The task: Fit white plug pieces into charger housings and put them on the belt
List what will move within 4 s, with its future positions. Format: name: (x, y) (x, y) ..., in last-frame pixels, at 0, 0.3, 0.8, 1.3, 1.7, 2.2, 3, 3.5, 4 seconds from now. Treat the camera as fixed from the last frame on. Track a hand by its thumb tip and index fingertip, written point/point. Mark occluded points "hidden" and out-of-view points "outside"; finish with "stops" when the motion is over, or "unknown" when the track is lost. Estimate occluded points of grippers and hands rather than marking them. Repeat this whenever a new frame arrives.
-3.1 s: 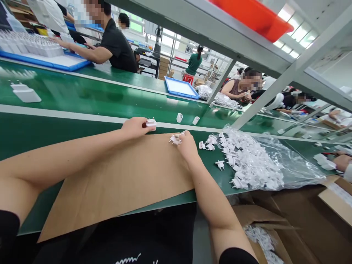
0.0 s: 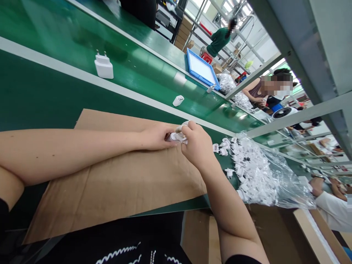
white charger housing: (173, 137) (174, 137) (177, 136) (176, 137) (178, 137) (176, 94) (166, 88) stops
white charger housing: (178, 100) (178, 100) (178, 100) (178, 100) (178, 100) (178, 100) (170, 111) (187, 141) (191, 143)
handful of white plug pieces: (181, 137) (180, 137) (181, 136) (187, 138) (186, 139) (198, 141) (202, 141) (193, 145) (197, 141)
left hand: (178, 144)/(177, 142) (177, 144)/(175, 142) (178, 143)/(172, 137) (179, 145)/(176, 140) (178, 145)/(175, 134) (175, 100)/(171, 96) (164, 114)/(163, 106) (174, 149)/(186, 133) (182, 151)/(185, 139)
right hand: (187, 140)/(178, 134) (185, 138)/(178, 136) (186, 138)/(179, 133) (185, 143)/(181, 141) (185, 143)/(183, 145) (195, 138)/(194, 130) (199, 141)/(196, 129) (193, 151)/(189, 141) (196, 136)/(194, 132)

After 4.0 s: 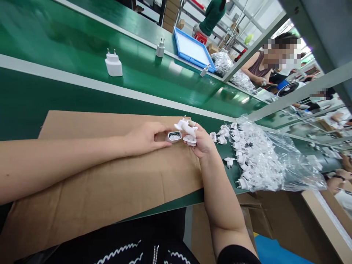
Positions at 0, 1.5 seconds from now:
white charger housing: (175, 136) (165, 91)
handful of white plug pieces: (188, 133) (200, 130)
left hand: (171, 145)/(174, 131) (162, 97)/(157, 93)
right hand: (184, 127)/(183, 123) (202, 118)/(199, 116)

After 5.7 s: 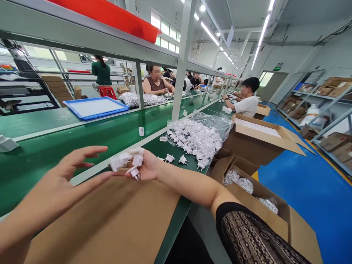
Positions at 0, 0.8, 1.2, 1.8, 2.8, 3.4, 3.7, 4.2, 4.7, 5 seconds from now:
white charger housing: (141, 131) (141, 131) (141, 131) (141, 131) (99, 153) (105, 208) (98, 212) (104, 209) (77, 177) (60, 169)
handful of white plug pieces: (130, 164) (132, 168) (133, 166) (139, 158) (137, 165) (124, 189) (121, 196) (123, 194) (146, 185) (137, 181)
white two-pin plug piece: hidden hidden (120, 170) (134, 180) (137, 195) (137, 195) (137, 195) (137, 194) (137, 194) hidden
left hand: (108, 169)/(102, 152) (121, 170)/(124, 167) (122, 169)/(124, 166) (137, 179)/(139, 175) (110, 154)/(103, 146) (125, 207)/(117, 199) (121, 205)/(110, 211) (120, 209)/(114, 200) (90, 177)/(84, 176) (69, 168)/(58, 168)
right hand: (126, 155)/(118, 160) (123, 166)/(123, 165) (131, 169)/(125, 166) (133, 155)/(135, 154) (131, 162)/(131, 160) (121, 194)/(112, 188) (122, 199)/(107, 201) (123, 199)/(120, 202) (146, 188)/(136, 186) (138, 186)/(133, 181)

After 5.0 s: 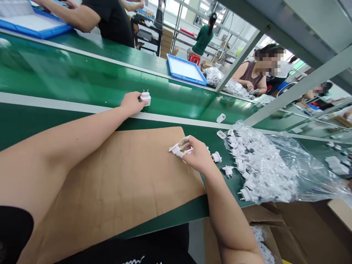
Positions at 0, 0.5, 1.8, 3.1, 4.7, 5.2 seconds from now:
white charger housing: (145, 99) (134, 97) (134, 97) (134, 97) (134, 97) hidden
white charger housing: (221, 118) (221, 118) (221, 118) (221, 118) (162, 108) (159, 147)
handful of white plug pieces: (181, 150) (176, 149) (173, 151) (180, 152) (186, 146) (179, 147)
left hand: (149, 103)/(144, 98) (160, 130)/(163, 128) (158, 130)/(161, 131) (158, 131)/(161, 132) (169, 113)/(163, 110) (172, 158)/(169, 149)
right hand: (180, 153)/(179, 147) (174, 152)/(168, 146) (169, 151)/(168, 147) (175, 153)/(176, 149) (183, 141)/(179, 138) (174, 147)/(174, 139)

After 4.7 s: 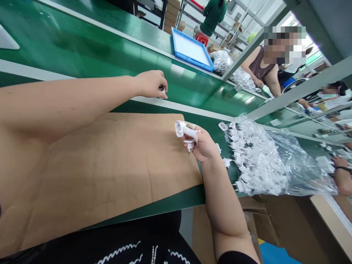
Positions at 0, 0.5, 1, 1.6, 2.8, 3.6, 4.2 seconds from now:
white charger housing: (162, 89) (158, 134) (145, 130) (149, 134) (147, 76) (106, 26) (106, 26)
handful of white plug pieces: (186, 135) (178, 136) (172, 139) (171, 140) (203, 132) (180, 129) (181, 129)
left hand: (170, 98)/(163, 94) (170, 146)/(168, 137) (166, 143)/(157, 140) (168, 143)/(159, 141) (150, 89)/(137, 69) (171, 123)/(171, 124) (172, 125)/(171, 126)
right hand: (184, 130)/(180, 125) (173, 135)/(174, 126) (169, 140)/(162, 129) (172, 142)/(166, 137) (201, 137)/(204, 132) (176, 130)/(179, 122) (179, 131)/(179, 120)

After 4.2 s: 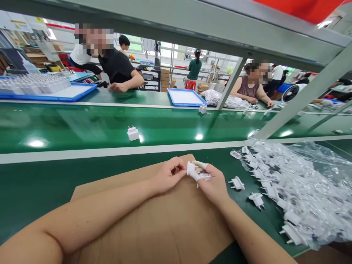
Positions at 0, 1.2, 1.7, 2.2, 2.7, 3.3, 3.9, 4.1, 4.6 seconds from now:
left hand: (187, 171)/(185, 172) (186, 171)/(185, 172) (186, 171)/(186, 172) (188, 171)/(185, 170) (185, 169)/(184, 172) (186, 169)/(186, 172) (186, 171)/(185, 173) (186, 171)/(185, 172) (184, 167)/(184, 162)
right hand: (194, 175)/(191, 164) (195, 175)/(193, 165) (194, 175)/(193, 165) (195, 176)/(193, 165) (194, 175)/(193, 166) (195, 175)/(193, 165) (196, 174)/(193, 164) (196, 174)/(192, 164) (202, 181)/(195, 175)

